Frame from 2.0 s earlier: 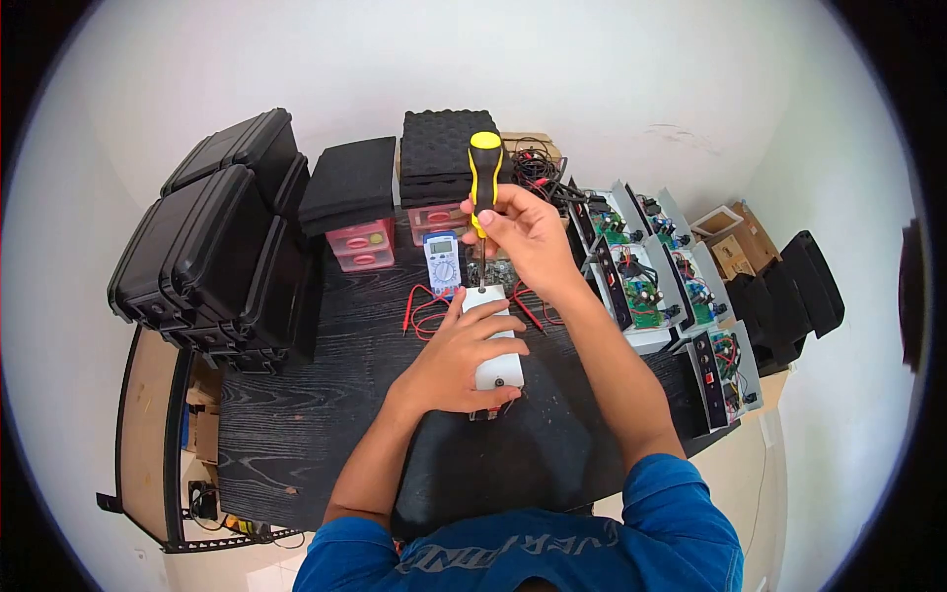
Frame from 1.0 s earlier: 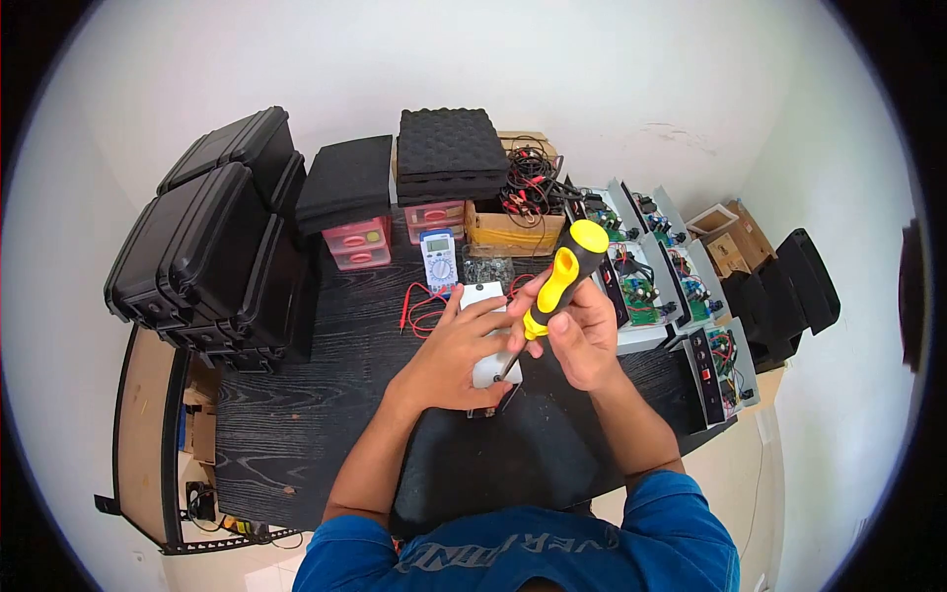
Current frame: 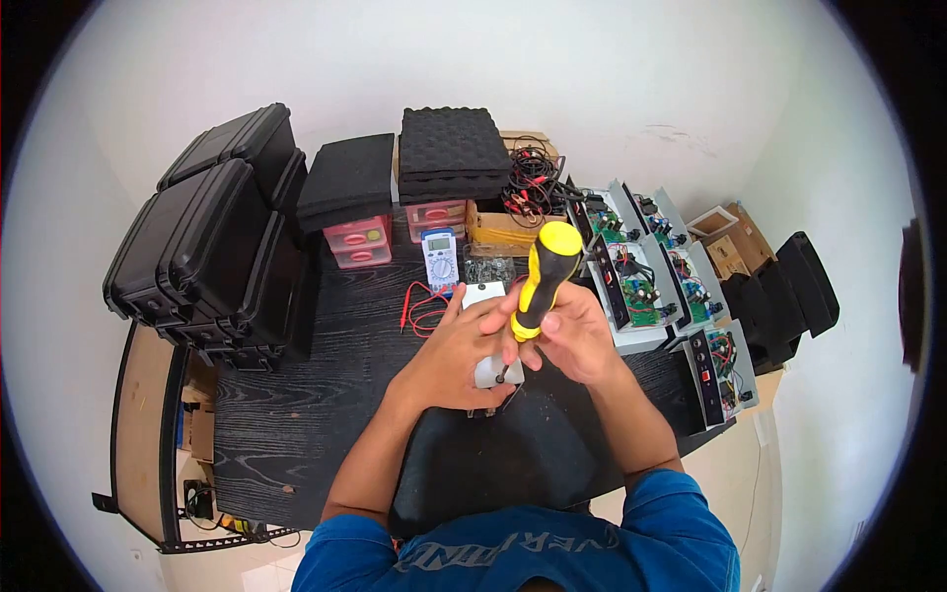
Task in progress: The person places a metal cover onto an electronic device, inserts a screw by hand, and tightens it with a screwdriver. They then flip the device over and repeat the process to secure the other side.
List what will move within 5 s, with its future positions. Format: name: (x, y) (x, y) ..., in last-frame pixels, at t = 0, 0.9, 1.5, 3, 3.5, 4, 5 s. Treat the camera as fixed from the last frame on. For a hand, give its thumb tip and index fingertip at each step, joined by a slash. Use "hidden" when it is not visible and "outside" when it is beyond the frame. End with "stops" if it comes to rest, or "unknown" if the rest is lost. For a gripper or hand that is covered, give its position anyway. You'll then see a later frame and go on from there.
yellow and black screwdriver: (536, 300) (545, 310) (534, 304) (507, 297) (507, 305) (519, 203) (530, 186)
right hand: (529, 333)/(512, 285) (519, 341)/(516, 302) (534, 336)/(517, 291) (521, 324)/(510, 290) (512, 336)/(510, 292) (524, 215)/(518, 191) (524, 200)/(531, 192)

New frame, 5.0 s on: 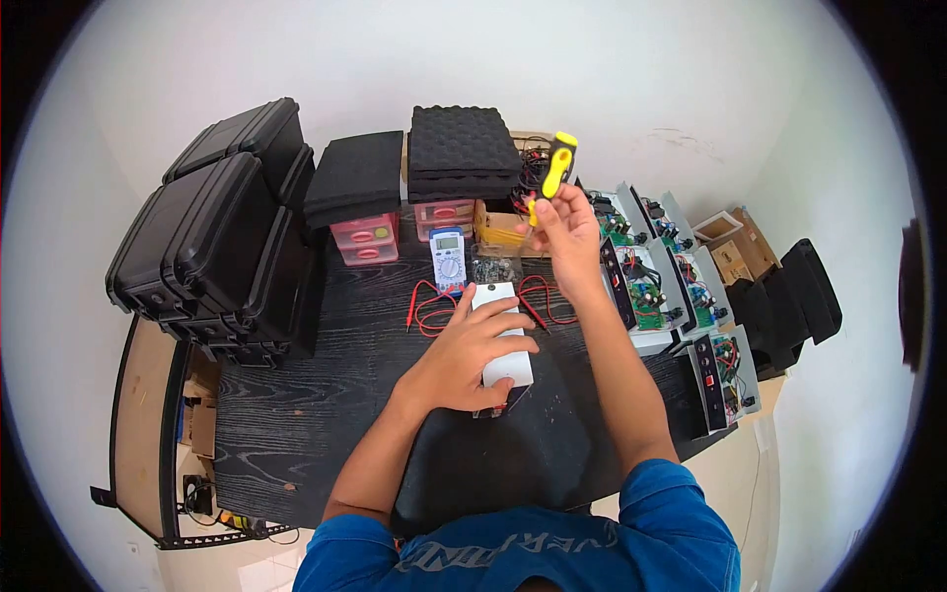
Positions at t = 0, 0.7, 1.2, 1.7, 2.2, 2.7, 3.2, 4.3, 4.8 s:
yellow and black screwdriver: (547, 188) (558, 298) (585, 297) stops
device in white metal case: (500, 343) (502, 342) (537, 344) (492, 365) (485, 378) (484, 379) (487, 377) (497, 348) (497, 346)
left hand: (500, 388)/(532, 353) (505, 388)/(531, 349) (532, 413)/(521, 301) (490, 413)/(522, 322) (482, 422)/(516, 342) (494, 386)/(480, 318) (470, 381)/(471, 350) (487, 363)/(523, 357) (491, 362)/(529, 355)
right hand: (537, 201)/(543, 194) (554, 308)/(568, 304) (566, 324)/(564, 303) (558, 324)/(537, 318) (536, 339)/(532, 332) (485, 425)/(493, 333) (487, 421)/(465, 346) (553, 332)/(530, 262) (484, 283)/(490, 267)

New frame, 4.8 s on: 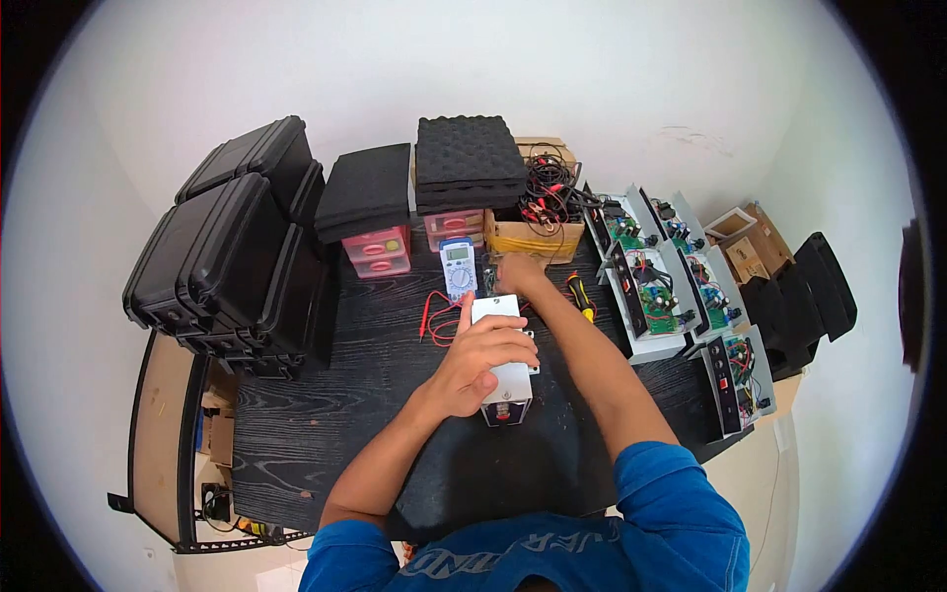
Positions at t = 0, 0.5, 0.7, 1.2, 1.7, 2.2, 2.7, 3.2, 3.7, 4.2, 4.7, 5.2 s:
small black screw: hidden hidden hidden (514, 249) (538, 301) (524, 393) stops
left hand: (494, 373)/(535, 365) (512, 401)/(541, 360) (513, 403)/(540, 361) (528, 429)/(543, 372) (534, 433)/(547, 377) (529, 445)/(541, 373) (531, 444)/(543, 372) (534, 436)/(541, 372) (524, 440)/(537, 371) (509, 392)/(546, 348) (478, 258)/(530, 297) (471, 252)/(529, 305)
right hand: (496, 291)/(502, 275) (501, 290)/(507, 274) (502, 292)/(508, 276) (515, 251)/(516, 247) (548, 306)/(543, 299) (532, 397)/(529, 389) (534, 399)/(531, 393) (526, 401)/(533, 387) (521, 396)/(531, 382) (511, 264)/(515, 266) (505, 268)/(507, 269) (517, 257)/(518, 250)

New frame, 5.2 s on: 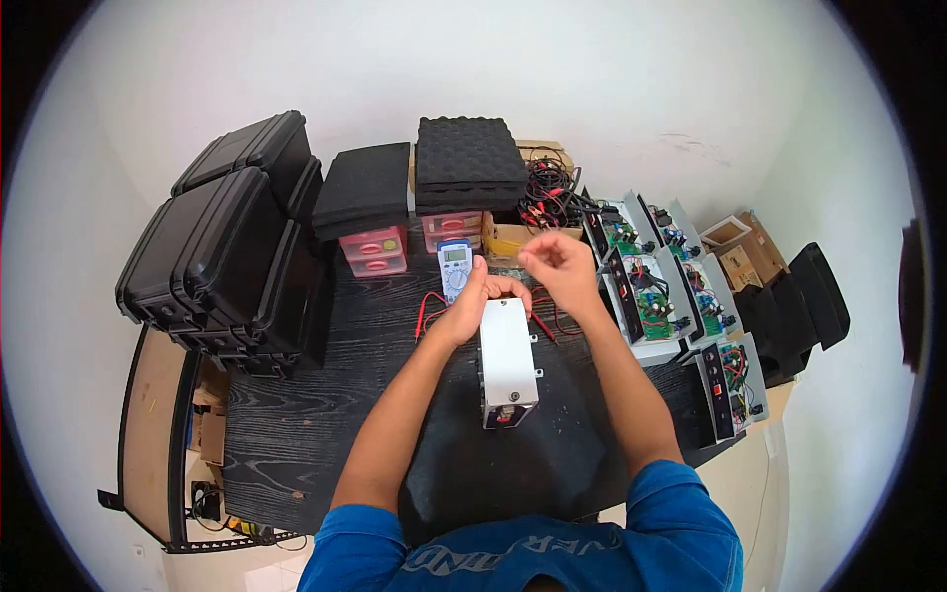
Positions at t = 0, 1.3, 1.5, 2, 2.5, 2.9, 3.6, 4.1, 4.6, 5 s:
yellow and black screwdriver: hidden hidden hidden hidden (577, 299) (606, 234) (551, 219) (539, 216) stops
small black screw: (519, 255) (505, 297) (505, 298) (501, 300) (497, 301) (500, 301) (507, 302) (508, 302) (505, 302) (500, 303)
left hand: (472, 254)/(528, 309) (478, 247)/(540, 298) (480, 248)/(540, 295) (484, 252)/(537, 298) (496, 273)/(520, 294) (500, 298)/(522, 301) (501, 294)/(523, 298) (493, 277)/(528, 295) (470, 265)/(515, 289) (487, 408)/(521, 349)
right hand: (517, 260)/(518, 253) (519, 306)/(514, 297) (517, 305)/(514, 296) (514, 296)/(529, 284) (577, 319)/(588, 299) (600, 255)/(615, 212) (541, 245)/(561, 192) (516, 243)/(522, 206) (515, 238)/(515, 207) (516, 241)/(526, 218)

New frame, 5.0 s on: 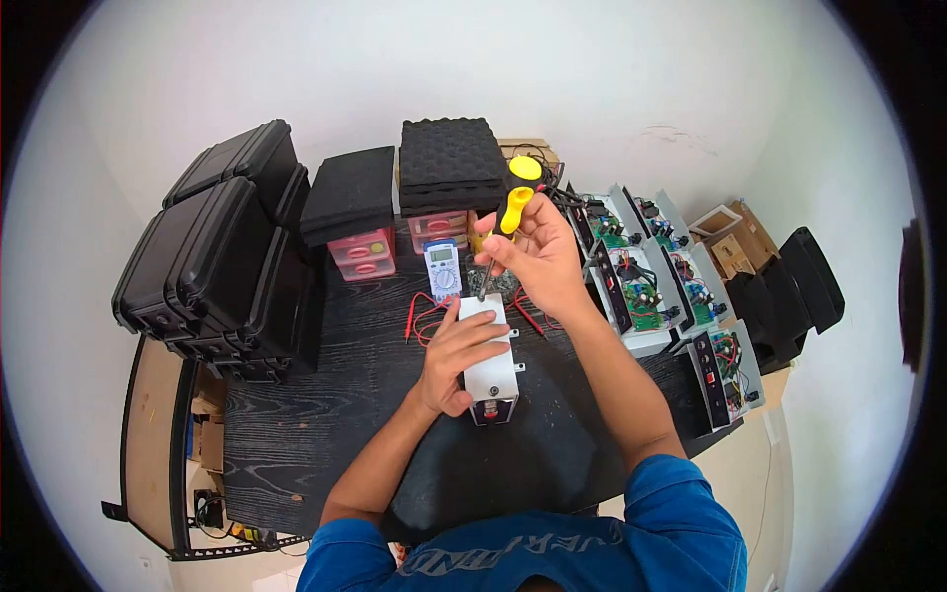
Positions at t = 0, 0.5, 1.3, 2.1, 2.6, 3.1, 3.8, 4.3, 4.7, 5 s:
left hand: (471, 402)/(505, 344) (506, 409)/(514, 349) (508, 403)/(517, 347) (505, 404)/(513, 348) (504, 404)/(514, 349) (506, 403)/(518, 350) stops

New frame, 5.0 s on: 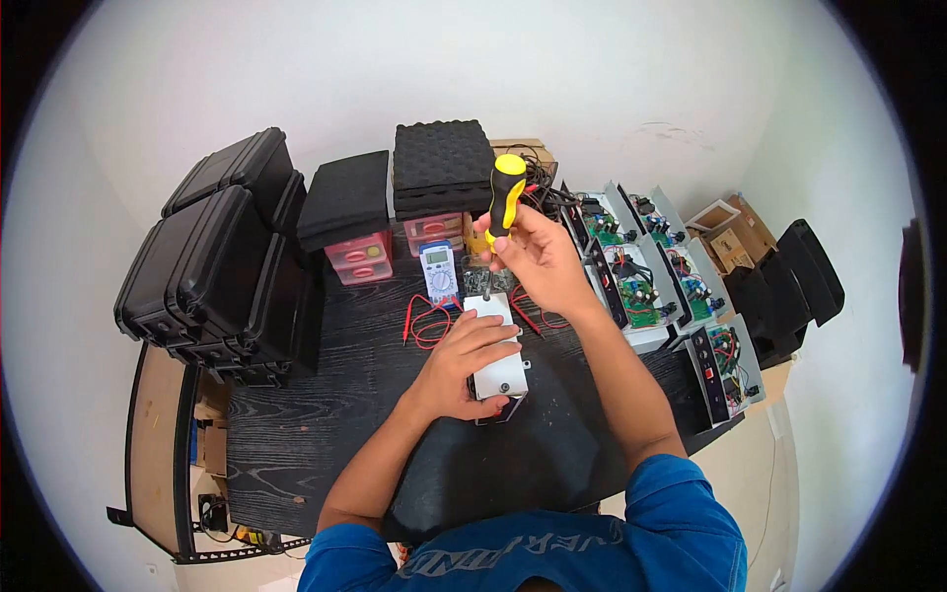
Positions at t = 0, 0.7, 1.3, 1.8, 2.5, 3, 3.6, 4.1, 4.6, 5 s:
yellow and black screwdriver: (500, 216) (574, 266) (585, 327) (578, 326) (577, 338) (577, 336) (576, 336) (581, 333) (586, 334) (576, 326)
left hand: (501, 399)/(518, 349) (503, 396)/(528, 351) (505, 397)/(530, 352) (506, 399)/(530, 360) (510, 398)/(531, 365) (516, 398)/(531, 366) stops
right hand: (487, 247)/(487, 221) (571, 288)/(544, 257) (581, 354)/(554, 320) (565, 357)/(552, 319) (551, 373)/(555, 316) (545, 372)/(562, 315) (553, 374)/(560, 318) (581, 360)/(559, 312) (567, 368)/(566, 313) (564, 365)/(557, 310)

